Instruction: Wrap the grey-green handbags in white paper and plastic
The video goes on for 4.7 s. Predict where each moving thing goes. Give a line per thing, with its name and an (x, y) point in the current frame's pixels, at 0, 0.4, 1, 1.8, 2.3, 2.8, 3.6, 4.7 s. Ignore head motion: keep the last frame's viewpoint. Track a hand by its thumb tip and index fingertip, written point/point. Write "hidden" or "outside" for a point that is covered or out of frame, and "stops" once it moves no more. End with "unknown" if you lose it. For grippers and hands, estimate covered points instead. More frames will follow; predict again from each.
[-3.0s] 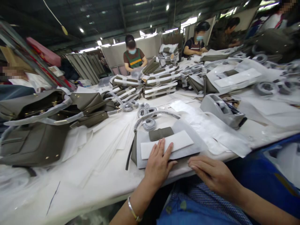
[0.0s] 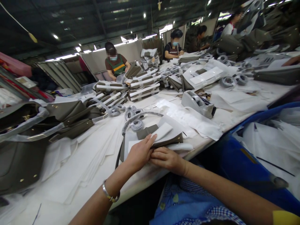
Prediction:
grey-green handbag in white paper: (151, 137) (151, 138) (151, 139) (153, 136) (151, 139) (152, 140) (146, 133) (139, 133)
flat white foam pad: (151, 137) (151, 138) (151, 139) (152, 140) (152, 141) (151, 141) (144, 139) (128, 140)
long white foam stick: (174, 148) (174, 148) (165, 152) hidden hidden hidden hidden hidden
left hand: (150, 149)/(155, 135) (150, 154)/(155, 137) (154, 157)/(155, 136) (153, 152)/(158, 141) (159, 151)/(164, 140) (157, 151)/(164, 139) (156, 146)/(155, 134) (141, 143)/(135, 131)
right hand: (153, 162)/(149, 161) (163, 162)/(158, 162) (179, 151)/(176, 144) (171, 144)/(160, 139) (175, 147)/(166, 144) (185, 145)/(181, 139) (171, 143)/(165, 129) (175, 142)/(172, 144)

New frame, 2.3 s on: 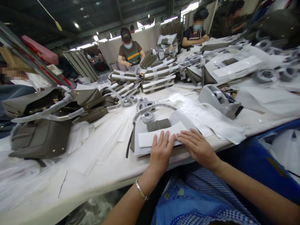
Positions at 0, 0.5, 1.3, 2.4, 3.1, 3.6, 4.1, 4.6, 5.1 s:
grey-green handbag in white paper: (162, 133) (162, 133) (157, 126) (150, 125) (151, 123) (151, 123) (150, 126) (148, 123) (151, 124)
flat white foam pad: (163, 134) (161, 135) (154, 131) (139, 130) (140, 127) (140, 128) (144, 129) (139, 127) (140, 129)
long white foam stick: hidden hidden hidden hidden (162, 124) (162, 124) (158, 124) (155, 125) (161, 125)
clear plastic strip: hidden hidden hidden (201, 152) (192, 146) (187, 148) (185, 142) (188, 140) (191, 136)
left hand: (169, 146)/(175, 135) (167, 146)/(175, 135) (166, 140)/(166, 128) (151, 135)/(146, 123) (151, 136)/(146, 123) (151, 135)/(147, 122) (153, 137)/(154, 125) (146, 135)/(139, 124) (149, 136)/(146, 124)
right hand: (187, 144)/(177, 140) (199, 144)/(194, 138) (184, 140)/(178, 124) (188, 139)/(184, 141) (182, 139)/(175, 137) (169, 138)/(165, 129) (170, 135)/(165, 130) unknown

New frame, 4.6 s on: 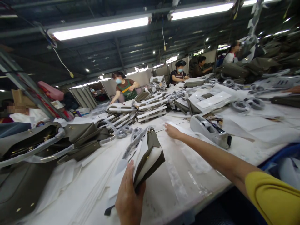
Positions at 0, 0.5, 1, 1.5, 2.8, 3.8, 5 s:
grey-green handbag in white paper: (141, 161) (144, 162) (143, 165) (155, 174) (154, 172) (151, 169) (152, 172)
flat white foam pad: (130, 167) (132, 170) (136, 171) (155, 178) (155, 177) (150, 174) (151, 177)
long white foam stick: (148, 164) (155, 163) (161, 166) hidden hidden hidden hidden
clear plastic strip: (175, 195) (177, 191) (177, 191) (177, 191) (164, 148) (165, 174) (174, 181)
left hand: (139, 178)/(130, 164) (142, 178)/(138, 164) (146, 179)/(146, 164) (166, 191)/(171, 176) (164, 191)/(169, 178) (161, 186)/(165, 172) (171, 186)/(175, 172)

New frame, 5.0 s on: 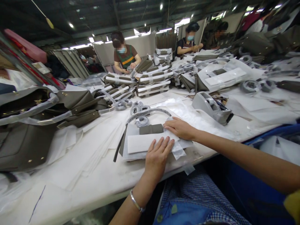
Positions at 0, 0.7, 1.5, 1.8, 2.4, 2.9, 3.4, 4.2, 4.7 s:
clear plastic strip: (175, 145) (177, 144) (175, 139) (175, 138) (184, 175) (173, 139) (172, 138) stops
left hand: (169, 150)/(174, 140) (174, 155)/(175, 141) (172, 149)/(175, 141) (171, 150)/(175, 141) (170, 149)/(175, 141) (170, 149)/(173, 145) (170, 148)/(173, 141) (167, 147)/(173, 140) (168, 147)/(173, 140)
right hand: (167, 129)/(164, 129) (184, 149)/(177, 149) (193, 171)/(184, 164) (190, 165)/(180, 163) (191, 177)/(180, 177) (175, 137)/(171, 138) (168, 135)/(169, 134) (214, 98)/(214, 104) (228, 93)/(226, 97)

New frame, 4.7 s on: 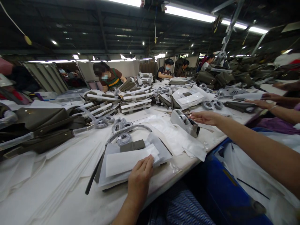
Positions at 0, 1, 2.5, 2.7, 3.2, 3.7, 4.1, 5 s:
right hand: (192, 112)/(191, 115) (213, 139)/(208, 138) (151, 155)/(151, 152) (149, 154)/(149, 149) (148, 155)/(149, 149) (145, 148)/(146, 142) (143, 138)/(142, 137) (150, 156)/(144, 151)

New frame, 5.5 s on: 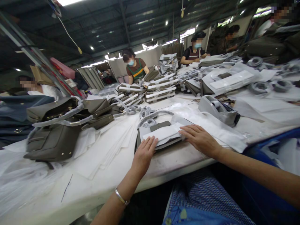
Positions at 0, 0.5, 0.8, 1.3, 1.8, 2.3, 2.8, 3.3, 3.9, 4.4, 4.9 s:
grey-green handbag in white paper: (160, 133) (160, 132) (159, 128) (158, 125) (157, 125) (155, 124) (152, 121) (148, 119) (169, 133) (183, 146) (180, 144)
flat white foam pad: (162, 134) (161, 133) (157, 127) (156, 125) (155, 124) (153, 122) hidden hidden (171, 133) (183, 147) (181, 145)
long white foam stick: hidden hidden (166, 132) (164, 129) (164, 128) (160, 126) (154, 123) (150, 120) hidden hidden hidden
clear plastic strip: (177, 130) (178, 127) (177, 116) (175, 112) (173, 111) (167, 112) (161, 108) (155, 105) (187, 128) (206, 150) (205, 150)
clear plastic strip: hidden hidden hidden (198, 116) (191, 148) (185, 131) (181, 153) (167, 145) (167, 145) (166, 127) (162, 132)
left hand: (152, 149)/(157, 139) (157, 152)/(157, 138) (150, 147)/(149, 136) (150, 144)/(148, 134) (149, 144)/(146, 133) (148, 143)/(144, 133) (147, 138)/(140, 128) (143, 137)/(135, 127) (161, 152)/(165, 143) (164, 163)/(171, 158) (167, 161)/(173, 156)
right hand: (188, 138)/(178, 133) (176, 146)/(178, 143) (179, 141)/(175, 139) (195, 124)/(192, 125) (189, 131)/(185, 124) (178, 126)/(177, 120) (161, 142)/(160, 130) (188, 133)/(187, 130) (181, 163)/(172, 159) (164, 124)/(168, 127) (157, 122)/(161, 124)

